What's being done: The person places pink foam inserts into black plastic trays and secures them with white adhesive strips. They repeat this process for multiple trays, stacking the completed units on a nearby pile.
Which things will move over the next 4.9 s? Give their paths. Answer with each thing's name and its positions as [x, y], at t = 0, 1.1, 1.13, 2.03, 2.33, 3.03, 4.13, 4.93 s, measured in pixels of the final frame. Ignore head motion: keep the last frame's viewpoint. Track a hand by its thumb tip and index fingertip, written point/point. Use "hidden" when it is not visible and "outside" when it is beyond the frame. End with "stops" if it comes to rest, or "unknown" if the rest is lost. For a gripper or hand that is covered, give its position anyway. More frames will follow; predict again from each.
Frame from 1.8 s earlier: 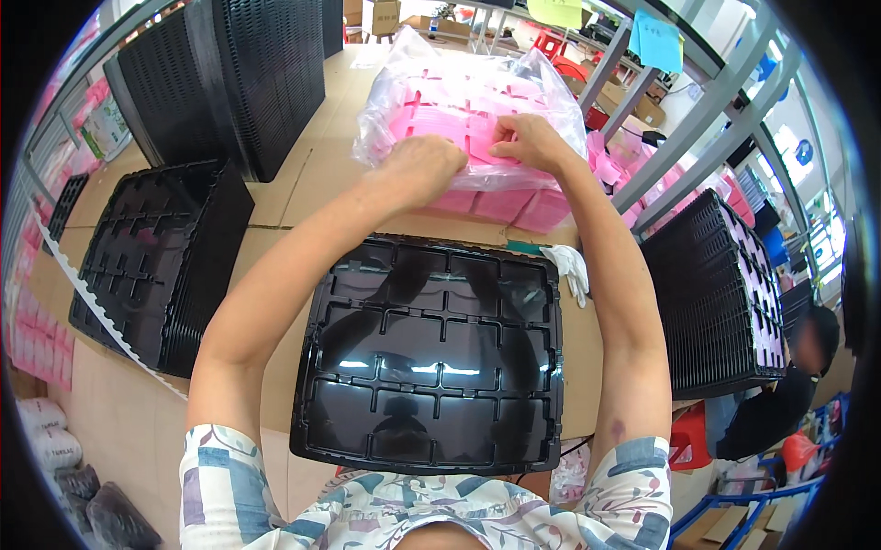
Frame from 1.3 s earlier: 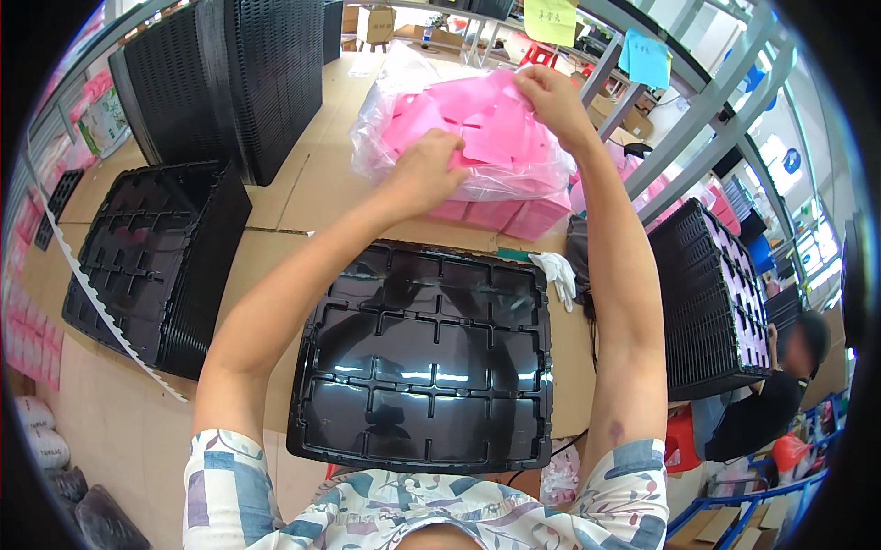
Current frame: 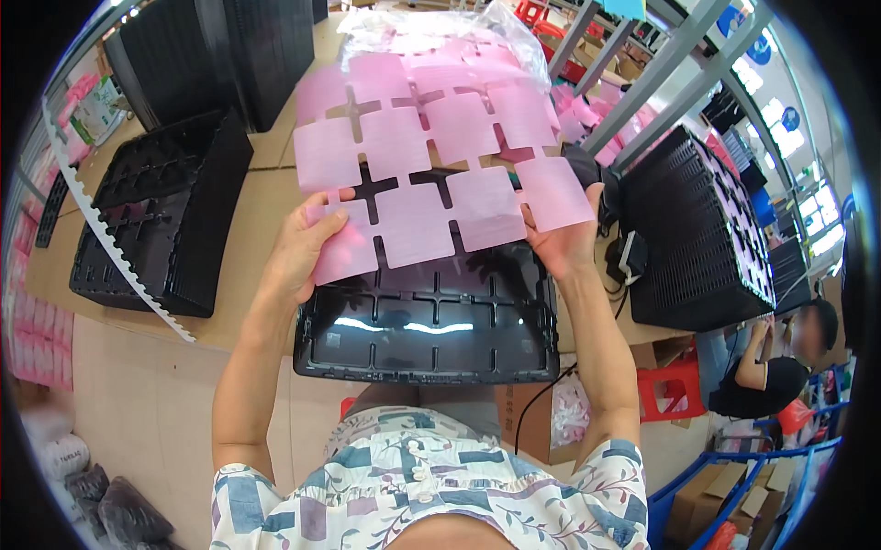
pink foam insert sheet: [434, 158] [433, 276] stops
left hand: [347, 212]/[354, 196] [325, 318]/[319, 282] [323, 319]/[319, 284] [330, 322]/[323, 284] [327, 318]/[323, 283] [377, 391]/[356, 332] [363, 234]/[354, 199] [343, 261]/[337, 234]
right hand: [582, 179]/[538, 172] [545, 325]/[555, 308] [544, 328]/[554, 311] [542, 329]/[551, 312] [543, 329]/[551, 314] [508, 393]/[528, 343] [515, 229]/[521, 210] [548, 308]/[547, 284]

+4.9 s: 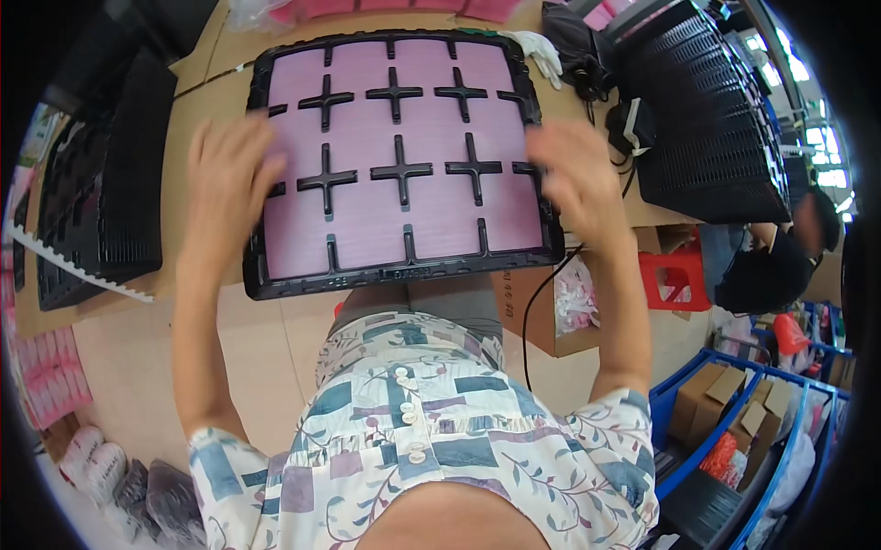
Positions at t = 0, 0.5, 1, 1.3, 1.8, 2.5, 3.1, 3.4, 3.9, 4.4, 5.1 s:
pink foam insert sheet: [399, 146] [396, 139] [550, 147] [745, 105] [767, 106] [767, 106] [767, 106] [767, 106] [767, 106] [767, 106] hidden
black plastic tray: [399, 150] [396, 144] [559, 153] [740, 109] [769, 131] [770, 104] [770, 104] [770, 104] [770, 104] [770, 104] hidden
left hand: [279, 160]/[267, 131] [268, 247]/[237, 203] [307, 312]/[245, 214] [672, 81]/[654, 16] [697, 131]/[668, 71] [285, 212]/[288, 189] [245, 222]/[252, 206] [243, 219]/[251, 208] [243, 219]/[251, 209] [239, 230]/[247, 218] [108, 314]/[91, 322]
right hand: [542, 178]/[538, 148] [539, 225]/[560, 195] [669, 321]/[696, 291] [780, 239]/[788, 226] [730, 117]/[739, 105] [759, 138]/[761, 122] [755, 128]/[756, 112] [755, 132]/[757, 116] [757, 137]/[759, 120] [761, 150]/[763, 132] [659, 186]/[656, 155]

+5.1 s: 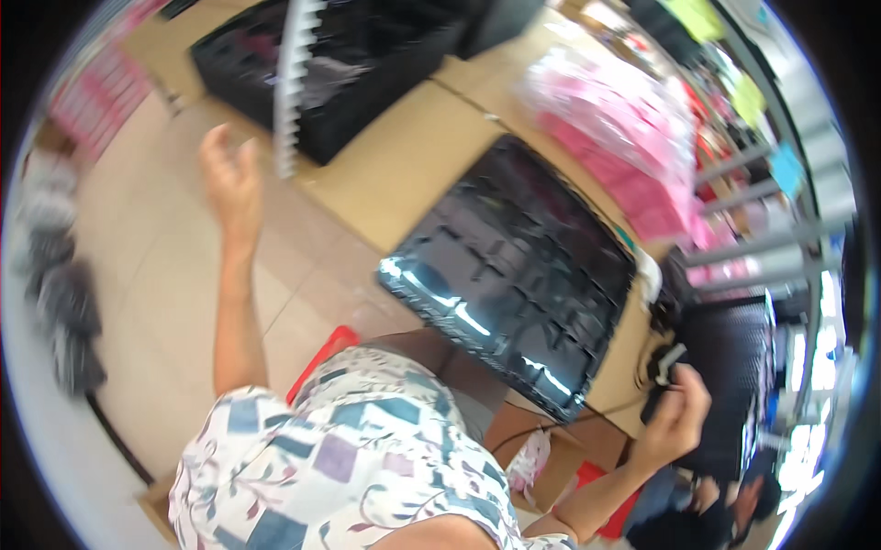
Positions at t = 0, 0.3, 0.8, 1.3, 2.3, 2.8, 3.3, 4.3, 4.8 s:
long white strip of adhesive tabs: [293, 76] [280, 95] [377, 164] [366, 168] [377, 197] [384, 200] [391, 199] [345, 155] [317, 180]
small white adhesive tab: hidden hidden [393, 246] [415, 255] [427, 280] [428, 276] [429, 276] [431, 275] hidden
left hand: [245, 141]/[223, 126] [292, 169]/[291, 162] [387, 228]/[393, 222] [409, 234]/[416, 228] [380, 279]/[385, 288] [383, 274]/[397, 278] [383, 274]/[401, 275] [352, 252]/[359, 255] [369, 286]/[384, 252]
right hand: [674, 390]/[684, 371] [419, 316]/[417, 306] [406, 246]/[404, 243] [425, 262]/[430, 255] [439, 268]/[449, 270] [445, 272]/[451, 267] [431, 287]/[438, 285] [422, 313]/[415, 296] [390, 301]/[389, 298]

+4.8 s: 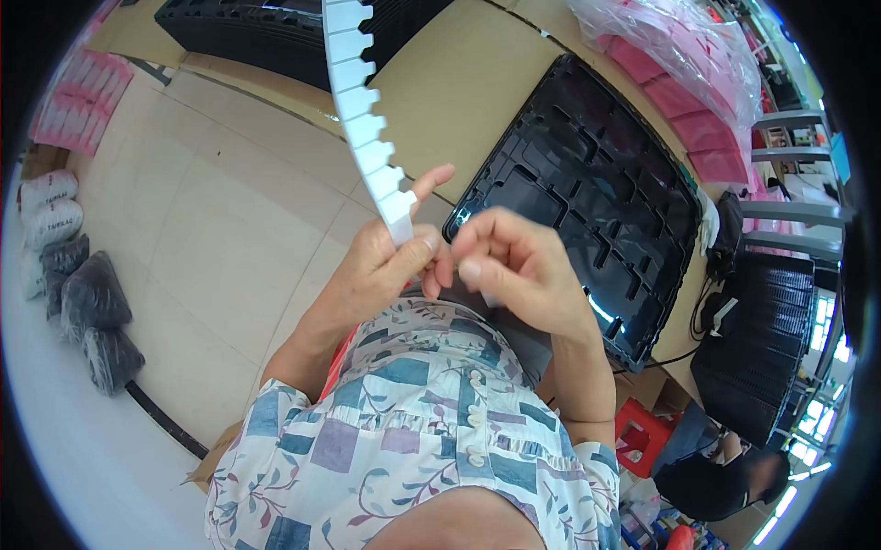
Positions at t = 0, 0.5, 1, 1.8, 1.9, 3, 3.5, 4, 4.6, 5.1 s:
long white strip of adhesive tabs: [358, 113] [419, 121] [420, 104] [393, 46] [394, 49] [428, 49] [528, 84] [520, 76] [440, 99] [442, 114]
small white adhesive tab: hidden [447, 235] [454, 220] [570, 91] [570, 92] [602, 71] hidden hidden hidden hidden
small white adhesive tab: hidden hidden hidden hidden hidden hidden hidden [540, 170] [690, 202] [676, 202]
left hand: [433, 240]/[444, 194] [442, 232]/[445, 168] [436, 189]/[438, 160] [469, 199]/[480, 182] [469, 198]/[480, 183] [479, 187]/[494, 175] [531, 166]/[533, 158] [536, 158]/[540, 150] [535, 247]/[545, 241] [529, 224]/[520, 225]
right hand: [467, 262]/[462, 256] [459, 244]/[464, 244] [462, 244]/[471, 246] [578, 86]/[584, 87] [580, 85]/[586, 86] [610, 75]/[607, 77] [584, 146]/[566, 159] [548, 176]/[557, 180] [697, 200]/[697, 205] [684, 199]/[684, 200]

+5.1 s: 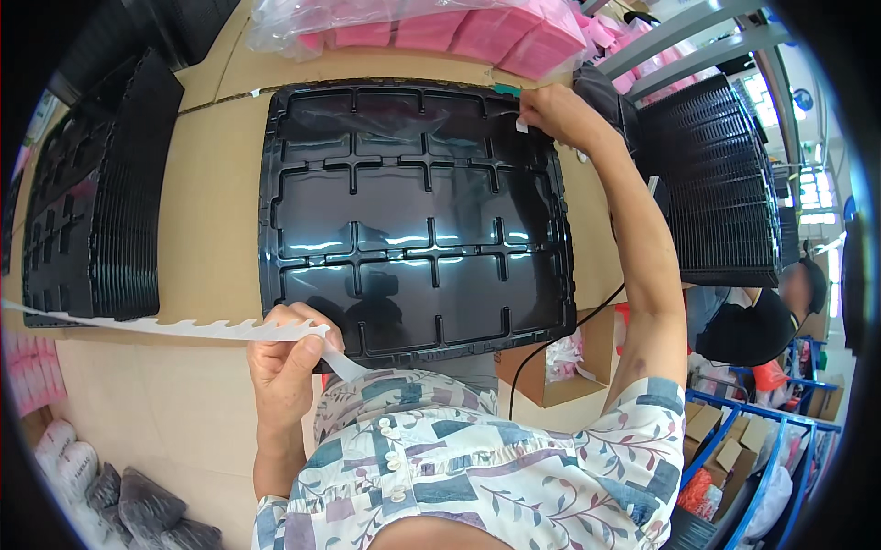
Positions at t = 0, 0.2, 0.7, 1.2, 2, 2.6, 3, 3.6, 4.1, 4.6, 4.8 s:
long white strip of adhesive tabs: [179, 329] [183, 327] [184, 330] [186, 278] [231, 182] [203, 253] [204, 252] [207, 269] stops
small white adhesive tab: [522, 125] [523, 125] [522, 125] [561, 188] [503, 218] [521, 132] [517, 127] [516, 121] [525, 129] [533, 143] [537, 145]
left hand: [315, 339]/[314, 339] [313, 337]/[315, 337] [315, 339]/[315, 336] [343, 328]/[333, 313] [365, 286]/[363, 270] [329, 276]/[323, 264] [325, 274]/[321, 264] stops
right hand: [527, 116]/[530, 115] [530, 118]/[532, 118] [525, 121]/[529, 118] [564, 177]/[561, 184] [508, 202]/[496, 191] [523, 127]/[521, 118] [520, 120]/[517, 108] [537, 140]/[526, 125] [542, 158]/[529, 133] [551, 169]/[540, 152] [552, 149]/[548, 135]

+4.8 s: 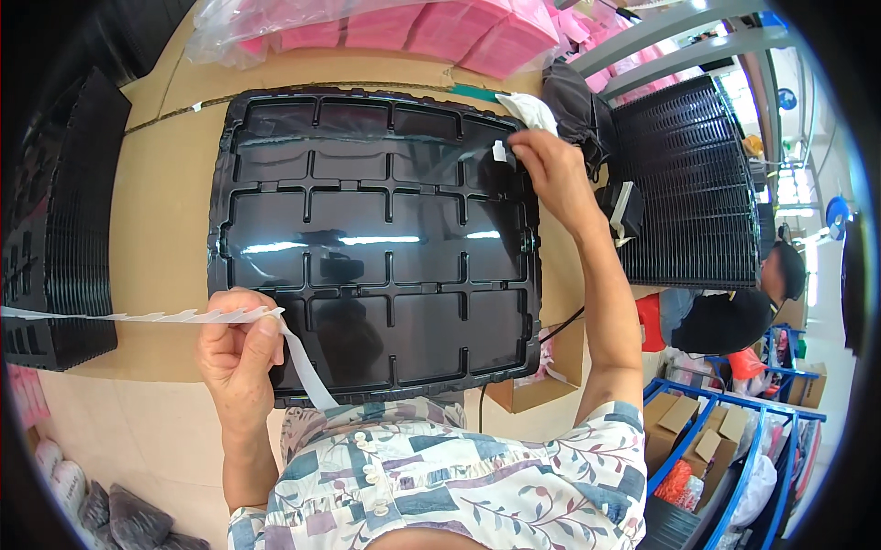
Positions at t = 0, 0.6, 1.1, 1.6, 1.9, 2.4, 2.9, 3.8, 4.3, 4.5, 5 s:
long white strip of adhesive tabs: [154, 318] [156, 321] [154, 312] [157, 313] [153, 310] [139, 274] [195, 323] [149, 437] [212, 476] stops
small white adhesive tab: [500, 151] [499, 152] [498, 152] [539, 154] [568, 156] hidden hidden hidden hidden hidden hidden
small white adhesive tab: hidden hidden hidden hidden hidden hidden [320, 381] [506, 338] [496, 325] [497, 323] hidden
left hand: [265, 317]/[257, 306] [262, 318]/[256, 309] [256, 314]/[247, 301] [254, 312]/[246, 302] [249, 310]/[238, 295] [284, 333]/[281, 316] [322, 393]/[318, 367] [234, 454]/[285, 457] [291, 341]/[366, 365] [458, 410]/[467, 387] [450, 374]/[466, 359]
right hand: [516, 155]/[512, 140] [489, 163]/[492, 160] [504, 144]/[503, 137] [490, 164]/[494, 159] [576, 149]/[575, 160] [554, 299]/[525, 339] [337, 381]/[335, 367] [520, 331]/[521, 324] [507, 314]/[513, 308] [506, 313]/[514, 306] [504, 325]/[507, 324]

